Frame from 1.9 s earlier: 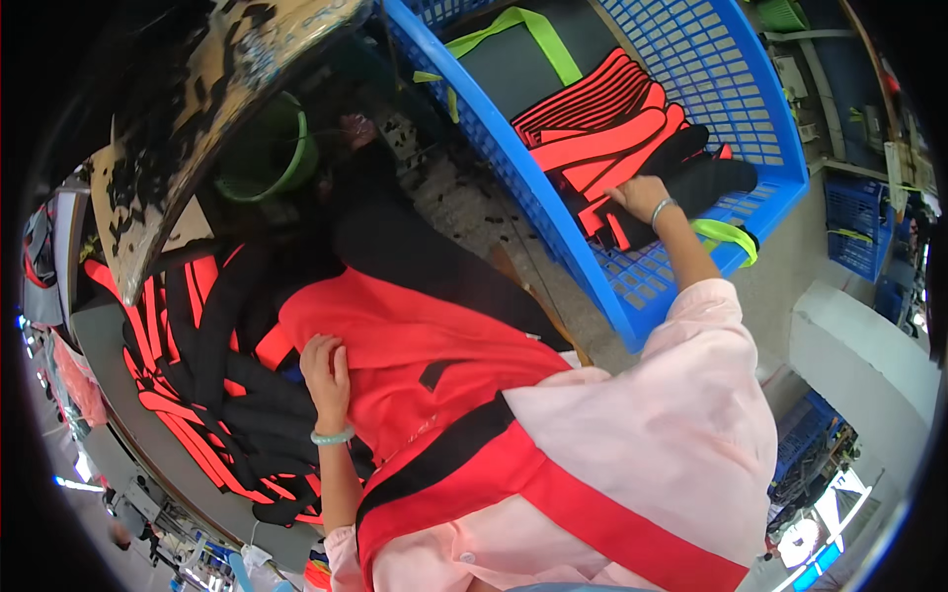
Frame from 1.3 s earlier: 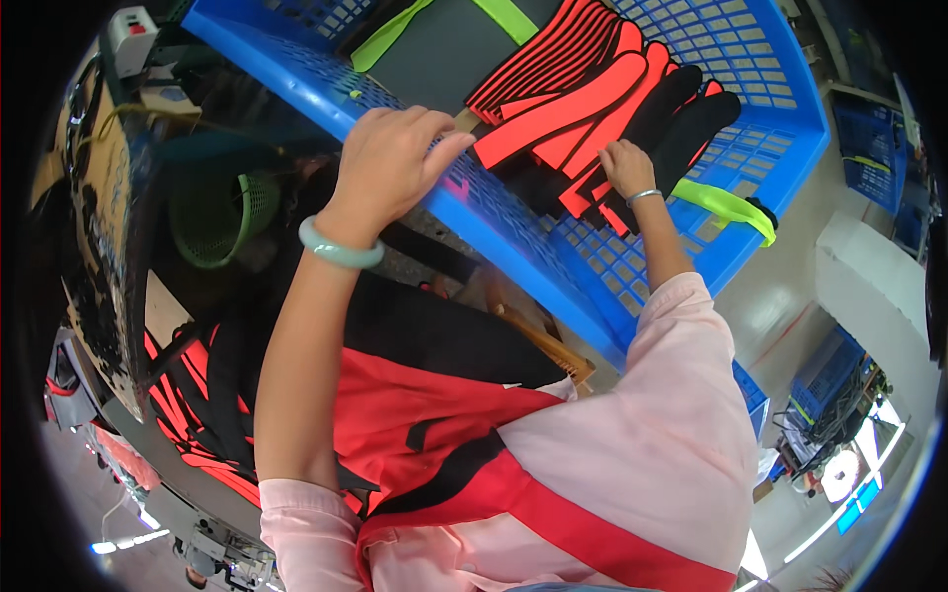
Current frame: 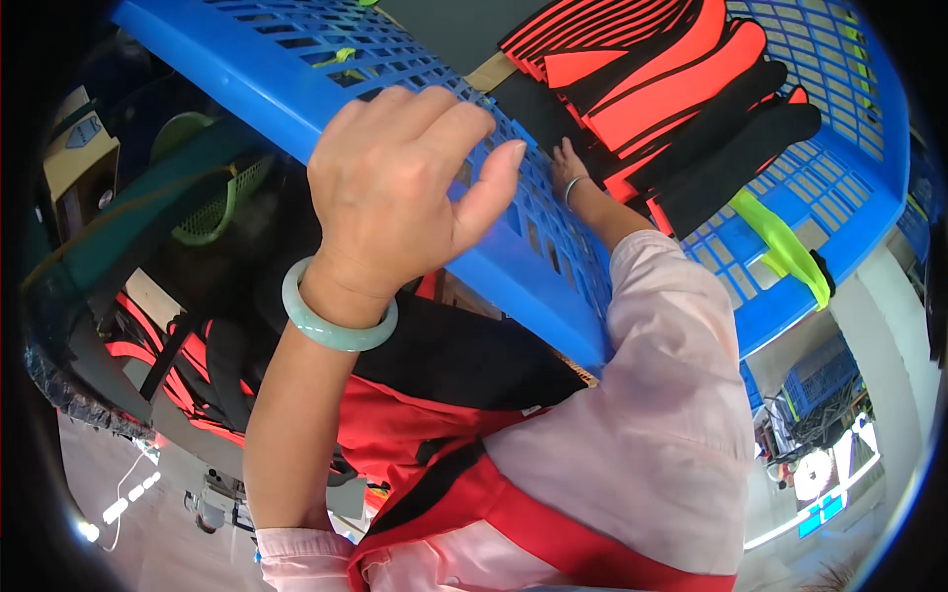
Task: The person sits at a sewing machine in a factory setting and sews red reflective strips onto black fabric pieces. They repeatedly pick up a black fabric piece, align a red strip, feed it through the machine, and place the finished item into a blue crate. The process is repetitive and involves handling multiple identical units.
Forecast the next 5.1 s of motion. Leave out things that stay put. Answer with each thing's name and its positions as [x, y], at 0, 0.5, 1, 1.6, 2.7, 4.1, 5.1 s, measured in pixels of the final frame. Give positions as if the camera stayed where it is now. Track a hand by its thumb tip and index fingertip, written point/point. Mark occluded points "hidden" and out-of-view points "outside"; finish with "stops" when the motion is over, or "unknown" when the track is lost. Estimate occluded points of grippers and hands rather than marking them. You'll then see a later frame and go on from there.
pile of red and black padded straps: [193, 370] [193, 370] [193, 370] [193, 370] [355, 291] [259, 447] [231, 529]
left hand: [492, 145]/[475, 142] [520, 163]/[489, 157] [514, 162]/[486, 134] [318, 427]/[302, 426] [349, 430]/[334, 425] [324, 402]/[308, 404] [182, 480]/[159, 450]
right hand: [555, 187]/[556, 170] [595, 181]/[595, 167] [576, 124]/[569, 108] [280, 322]/[279, 302] [413, 160]/[418, 157] [329, 237]/[325, 213] unknown

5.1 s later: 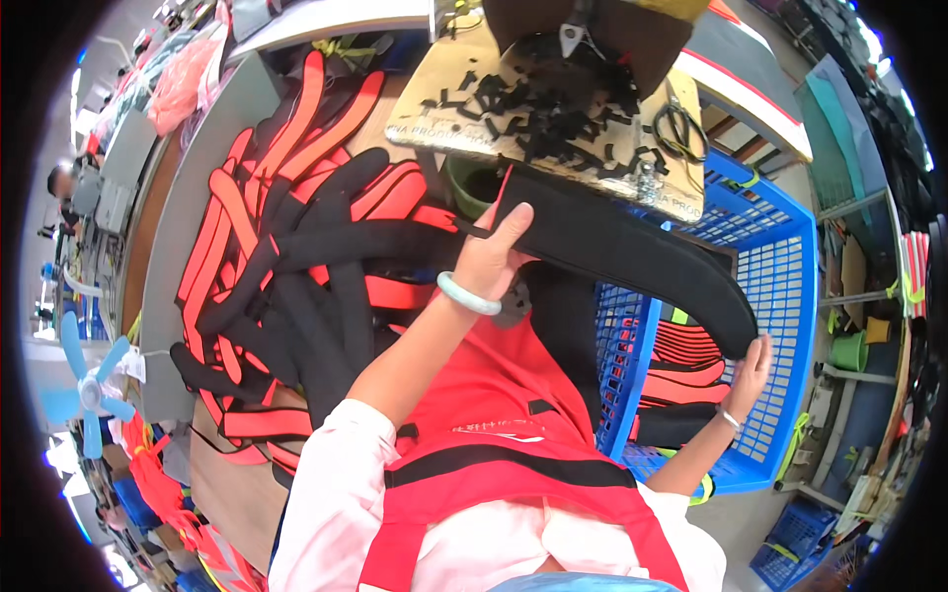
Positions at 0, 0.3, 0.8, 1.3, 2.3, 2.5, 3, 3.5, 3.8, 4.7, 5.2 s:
red and black padded strap: [630, 252] [631, 230] [639, 216] [652, 170] [640, 138] [649, 131] [640, 193] [619, 223] [640, 161] [655, 141] [830, 190]
left hand: [521, 210]/[532, 192] [582, 206]/[584, 183] [559, 147]/[558, 155] [558, 98]/[550, 107] [544, 48]/[542, 61] [518, 48]/[511, 61] [527, 197]/[544, 186] [547, 135]/[542, 141] [551, 78]/[547, 88] [513, 45]/[519, 57] [326, 285]/[330, 284]
right hand: [761, 346]/[767, 335] [640, 203]/[646, 187] [594, 176]/[607, 169] [613, 128]/[624, 125] [618, 86]/[627, 88] [629, 83]/[634, 86] [608, 144]/[607, 147] [596, 179]/[596, 169] [613, 118]/[617, 112] [644, 101]/[649, 96] [871, 183]/[870, 175]

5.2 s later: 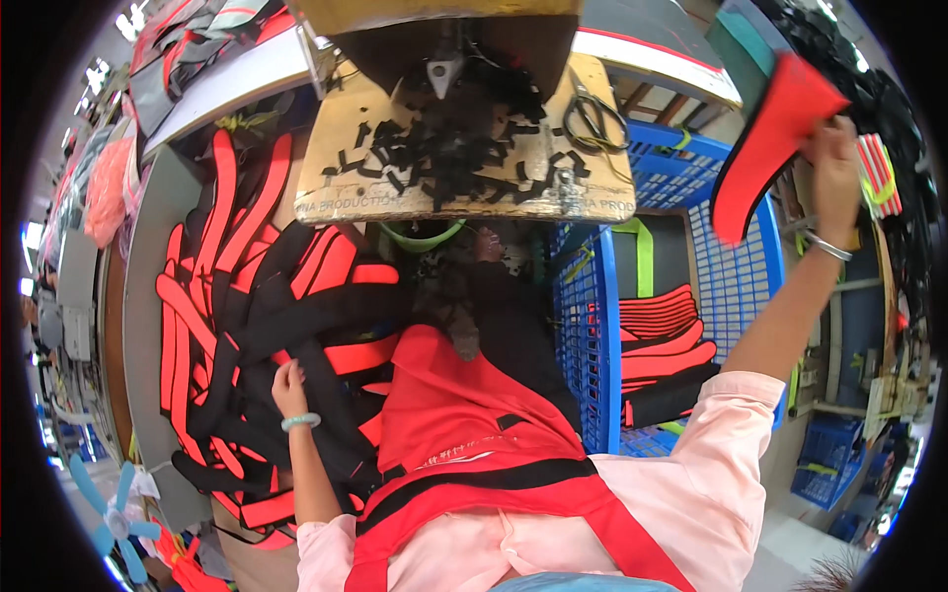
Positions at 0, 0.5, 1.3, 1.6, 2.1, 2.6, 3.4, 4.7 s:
pile of red and black padded straps: [274, 326] [274, 326] [300, 428] [314, 426] [304, 430] [290, 453] [234, 342] [234, 342]
red and black padded strap: hidden hidden hidden hidden hidden hidden [317, 416] [614, 373]
left hand: [291, 367]/[295, 365] [343, 423]/[301, 418] [375, 485]/[351, 485] [363, 451]/[372, 454] [297, 468]/[295, 469] [287, 500]/[278, 491] [391, 453]/[376, 441] [467, 455]/[446, 369]
right hand: [812, 123]/[809, 113] [674, 51]/[678, 28] [565, 282]/[558, 273] [501, 308]/[493, 302] [510, 334]/[503, 330] [492, 357]/[487, 353] [404, 404]/[366, 405] [636, 386]/[620, 351]

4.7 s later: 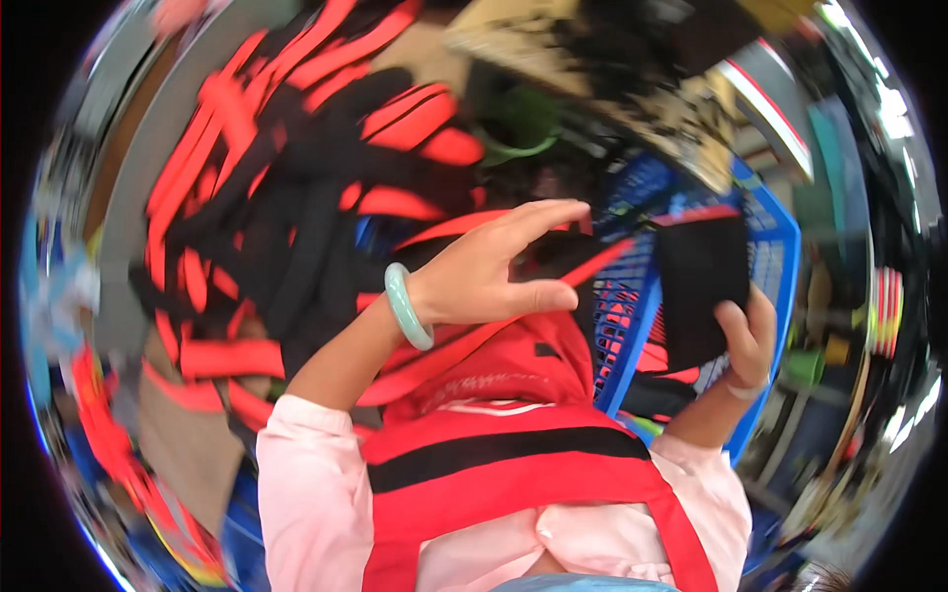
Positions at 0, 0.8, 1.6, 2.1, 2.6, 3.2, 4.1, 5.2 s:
red and black padded strap: [704, 289] [681, 145] [678, 108] [677, 100] [690, 118] [672, 175] [679, 99] [662, 220]
red and black padded strap: [496, 329] [552, 211] [547, 183] [548, 198] [535, 218] [541, 181] [519, 169] [601, 151]
red and black padded strap: hidden hidden hidden hidden hidden hidden [471, 208] [508, 165]
left hand: [569, 305]/[580, 210] [643, 58]/[640, 60] [631, 20]/[623, 24] [634, 17]/[626, 21] [606, 101]/[601, 104] [635, 89]/[632, 99] [627, 12]/[625, 23] [614, 58]/[610, 57]
right hand: [723, 302]/[712, 272] [683, 95]/[677, 91] [672, 50]/[666, 52] [675, 47]/[670, 50] [687, 71]/[682, 67] [660, 113]/[639, 110] [665, 42]/[660, 46] [615, 149]/[617, 136]

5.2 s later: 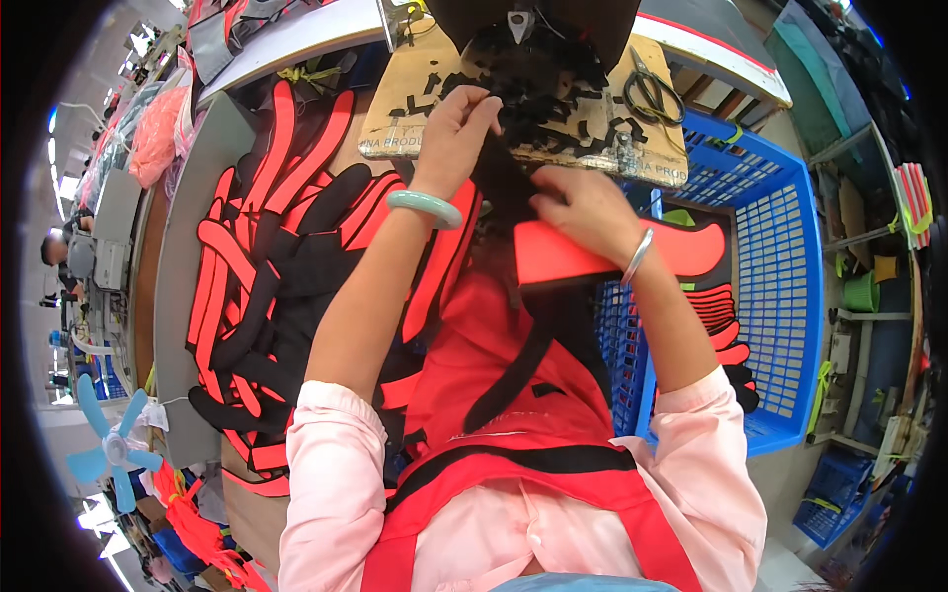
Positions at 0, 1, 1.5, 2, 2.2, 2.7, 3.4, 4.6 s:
red and black padded strap: [615, 252] [622, 145] [622, 125] [618, 120] [623, 127] [652, 176] [599, 241] [632, 108]
red and black padded strap: [526, 207] [543, 90] [546, 71] [540, 64] [551, 73] [584, 127] [553, 166] [553, 84]
red and black padded strap: [441, 259] [480, 269] [490, 269] [489, 266] [481, 270] [490, 313] [464, 282] [510, 206]
left hand: [501, 107]/[501, 103] [499, 65]/[497, 73] [497, 48]/[494, 52] [496, 36]/[491, 44] [456, 26]/[467, 42] [544, 184]/[544, 178] [517, 136]/[509, 134] [490, 51]/[487, 53]
right hand: [538, 200]/[542, 181] [569, 79]/[576, 82] [563, 61]/[568, 63] [565, 57]/[571, 60] [579, 61]/[585, 63] [622, 100]/[622, 99] [563, 173]/[568, 153] [562, 62]/[576, 67]

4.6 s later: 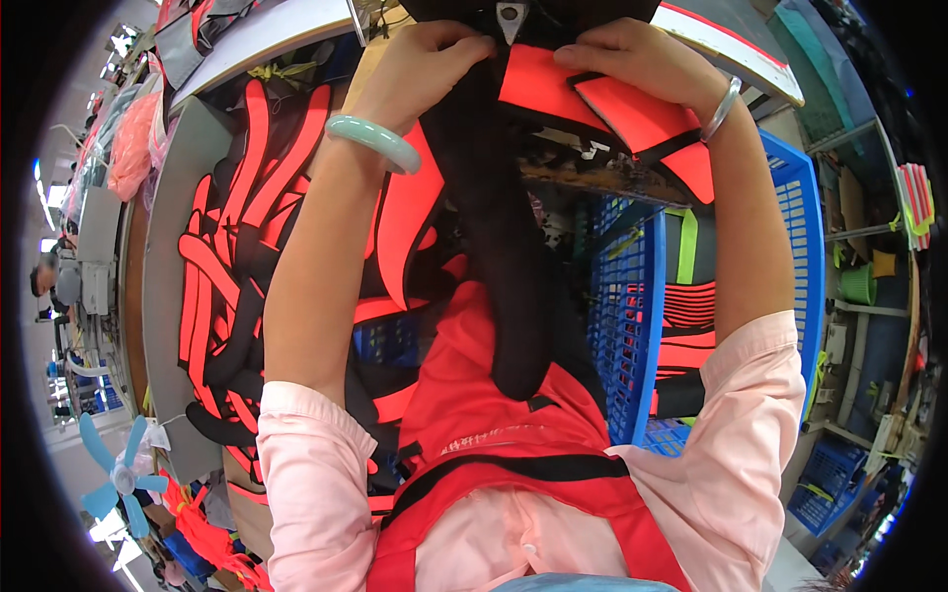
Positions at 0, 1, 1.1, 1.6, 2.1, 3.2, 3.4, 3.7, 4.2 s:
red and black padded strap: [644, 118] [660, 218] [659, 210] [640, 153] [637, 126] [633, 219] [644, 220] [610, 283] [633, 208]
red and black padded strap: [551, 86] [790, 212] [796, 200] [740, 151] hidden [612, 147] [635, 150] [554, 232] [561, 164]
red and black padded strap: [501, 229] [566, 165] [565, 163] [550, 110] [554, 84] [578, 173] [561, 180] [535, 194] [522, 135]
red and black padded strap: [406, 215] [477, 272] [480, 265] [475, 231] [475, 218] [479, 289] [486, 273] [373, 235] [436, 154]
left hand: [474, 47]/[471, 48] [501, 96]/[508, 99] [504, 95]/[509, 100] [490, 59]/[488, 74] [494, 43]/[489, 50] [529, 229]/[537, 208] [523, 211]/[527, 187] [535, 169]/[529, 157] [481, 75]/[484, 95]
right hand: [563, 62]/[579, 64] [594, 122]/[621, 132] [592, 117]/[620, 126] [578, 70]/[592, 80] [578, 47]/[589, 53] [639, 130]/[634, 144] [672, 137]/[663, 147] [592, 194]/[597, 162] [588, 102]/[598, 114]

